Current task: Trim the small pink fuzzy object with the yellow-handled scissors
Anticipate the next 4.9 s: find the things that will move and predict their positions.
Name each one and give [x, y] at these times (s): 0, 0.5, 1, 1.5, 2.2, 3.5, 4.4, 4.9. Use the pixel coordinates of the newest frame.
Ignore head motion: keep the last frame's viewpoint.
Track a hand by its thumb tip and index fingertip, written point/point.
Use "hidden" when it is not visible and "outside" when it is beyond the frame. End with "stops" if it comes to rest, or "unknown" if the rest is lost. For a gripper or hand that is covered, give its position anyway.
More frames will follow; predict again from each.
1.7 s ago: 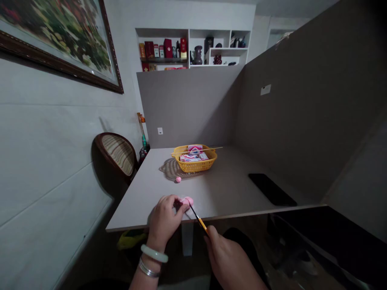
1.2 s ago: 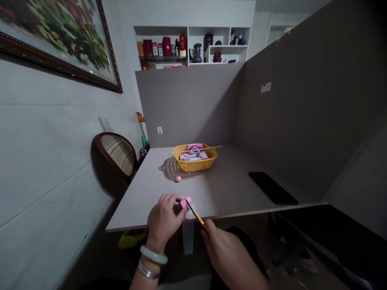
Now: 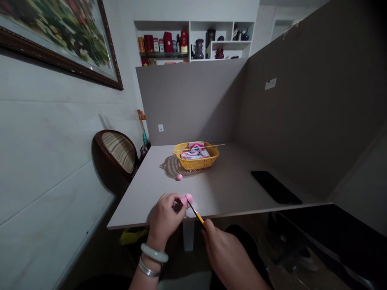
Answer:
yellow-handled utility knife: [199, 217] [200, 219] [196, 213] [192, 207] [198, 217] [198, 218] [199, 217] [197, 214]
right hand: [208, 231]/[202, 235] [208, 233]/[204, 238] [206, 229]/[199, 231] [206, 225]/[199, 226] [208, 233]/[201, 233] [208, 234]/[202, 236] [209, 233]/[201, 234] [209, 229]/[201, 230]

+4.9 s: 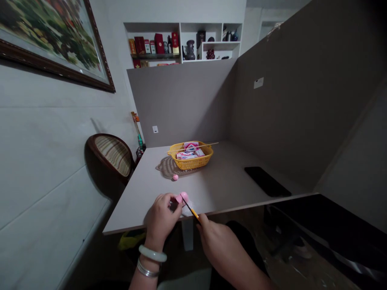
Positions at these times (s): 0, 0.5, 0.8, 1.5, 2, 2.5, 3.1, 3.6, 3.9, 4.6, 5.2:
yellow-handled utility knife: [194, 213] [190, 207] [193, 213] [190, 209] [195, 214] [195, 214] [197, 216] [194, 213] [193, 212] [188, 207] [195, 215]
right hand: [206, 228]/[198, 229] [201, 223]/[196, 225] [203, 227]/[197, 229] [201, 223]/[195, 223] [205, 228]/[197, 229] [205, 227]/[197, 229] [206, 230]/[200, 232] [205, 228]/[198, 229] [204, 228]/[197, 230] [201, 222]/[195, 222] [204, 228]/[198, 231]

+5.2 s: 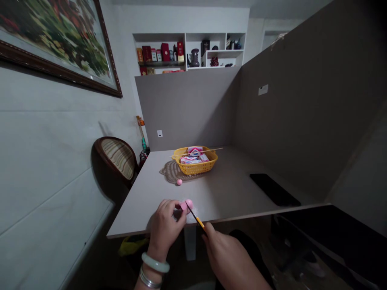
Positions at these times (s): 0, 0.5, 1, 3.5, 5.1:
left hand: [182, 207]/[182, 207] [186, 210]/[183, 207] [189, 211]/[183, 205] [185, 209]/[183, 203] [187, 207]/[181, 205]

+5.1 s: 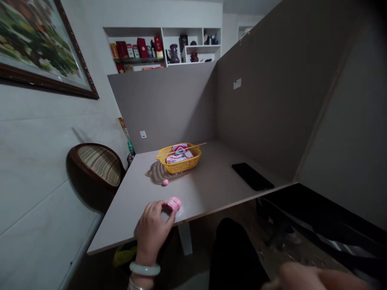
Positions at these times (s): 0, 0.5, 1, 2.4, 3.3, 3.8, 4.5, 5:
yellow-handled utility knife: hidden hidden [227, 223] [192, 219] [190, 224] [188, 218] [188, 219] [185, 216]

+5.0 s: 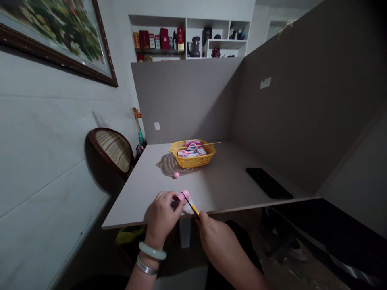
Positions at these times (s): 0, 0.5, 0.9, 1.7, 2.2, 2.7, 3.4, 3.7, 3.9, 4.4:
yellow-handled utility knife: [195, 210] [190, 205] [191, 207] [205, 220] [199, 215] [195, 211] [200, 213] [201, 218] [199, 217] [199, 214]
pink fuzzy yarn bundle: [184, 196] [183, 195] [184, 196] [190, 203] [189, 200] stops
left hand: [181, 200]/[179, 200] [181, 199]/[179, 199] [181, 199]/[179, 200] [187, 208]/[183, 203] [186, 205]/[183, 202] stops
right hand: [205, 225]/[200, 228] [202, 222]/[198, 225] [203, 222]/[198, 225] [211, 233]/[210, 241] [207, 229]/[204, 236] [204, 225]/[201, 231] [208, 226]/[205, 234] [207, 228]/[205, 238] [208, 230]/[204, 239] [206, 225]/[204, 234]

